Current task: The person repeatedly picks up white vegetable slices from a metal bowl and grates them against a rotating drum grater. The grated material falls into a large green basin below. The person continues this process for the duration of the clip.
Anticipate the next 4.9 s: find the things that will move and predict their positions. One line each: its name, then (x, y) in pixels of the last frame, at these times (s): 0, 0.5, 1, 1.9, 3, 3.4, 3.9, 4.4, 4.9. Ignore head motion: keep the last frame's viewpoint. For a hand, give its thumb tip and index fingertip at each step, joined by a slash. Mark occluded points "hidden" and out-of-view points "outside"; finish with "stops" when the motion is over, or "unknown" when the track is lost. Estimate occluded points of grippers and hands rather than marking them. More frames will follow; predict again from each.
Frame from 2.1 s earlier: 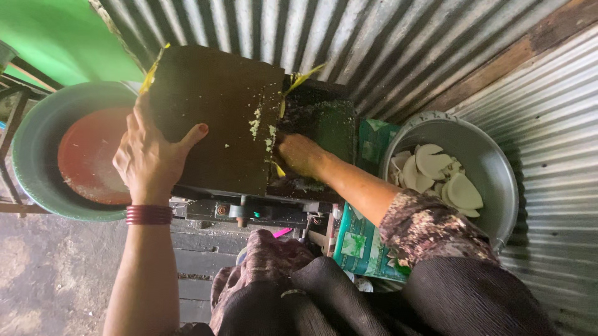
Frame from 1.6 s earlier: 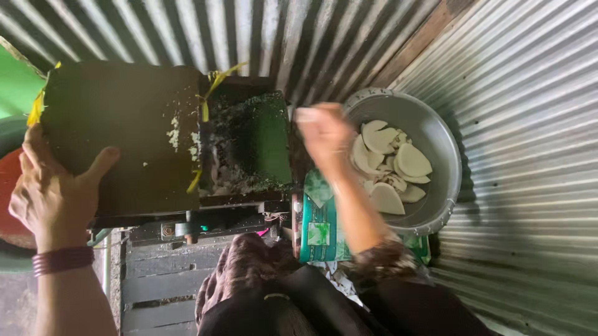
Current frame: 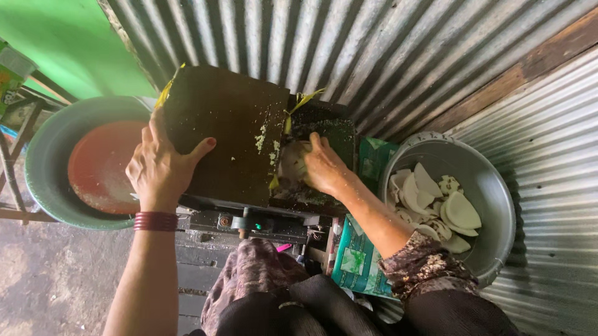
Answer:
right hand: (317, 175)/(318, 174) (304, 177)/(304, 170) (294, 176)/(294, 162) (296, 181)/(293, 153) (304, 178)/(311, 162) (297, 180)/(302, 167) (291, 179)/(295, 164) (313, 175)/(313, 169) (307, 180)/(305, 174)

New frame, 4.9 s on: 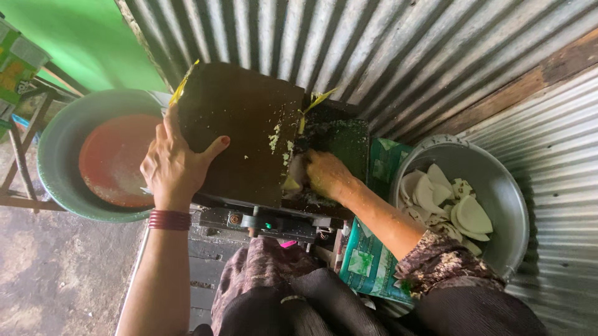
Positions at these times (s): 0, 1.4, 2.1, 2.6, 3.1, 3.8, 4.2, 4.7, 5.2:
white vegetable slice: (425, 194) (425, 194) (425, 194) (429, 193) (317, 148) (299, 151) (297, 156) (299, 153) (296, 161)
right hand: (315, 179)/(313, 173) (309, 171)/(305, 168) (344, 147)/(344, 138) (425, 197)/(428, 184) (325, 160)/(323, 131) (314, 159)/(313, 156) (311, 159)/(306, 154) (317, 166)/(312, 159) (300, 169)/(300, 162)

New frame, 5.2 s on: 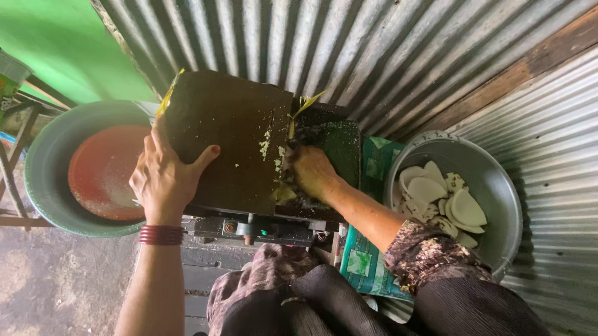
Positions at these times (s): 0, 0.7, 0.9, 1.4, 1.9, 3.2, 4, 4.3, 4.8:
white vegetable slice: (410, 177) (410, 177) (418, 178) (417, 155) (306, 150) (297, 153) (296, 159) stops
right hand: (293, 173)/(293, 165) (347, 156)/(346, 151) (405, 170)/(410, 160) (440, 164)/(431, 142) (322, 162)/(310, 138) (308, 168)/(305, 141) (307, 168)/(306, 151) (311, 176)/(312, 164) (311, 173)/(311, 159)

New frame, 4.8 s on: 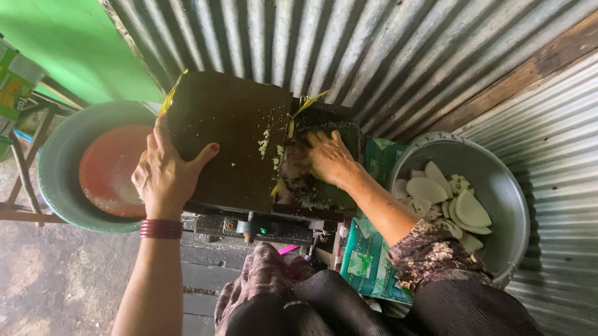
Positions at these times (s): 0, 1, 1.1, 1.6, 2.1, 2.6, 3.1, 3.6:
white vegetable slice: (426, 189) (426, 189) (426, 189) (426, 189) (426, 189) (426, 189) (434, 174) (326, 144)
right hand: (311, 170)/(312, 157) (318, 166)/(320, 169) (317, 166)/(318, 167) (308, 170)/(309, 169) (303, 167)/(304, 166) (357, 150)/(362, 143) (431, 179)/(434, 169) (329, 161)/(328, 123)

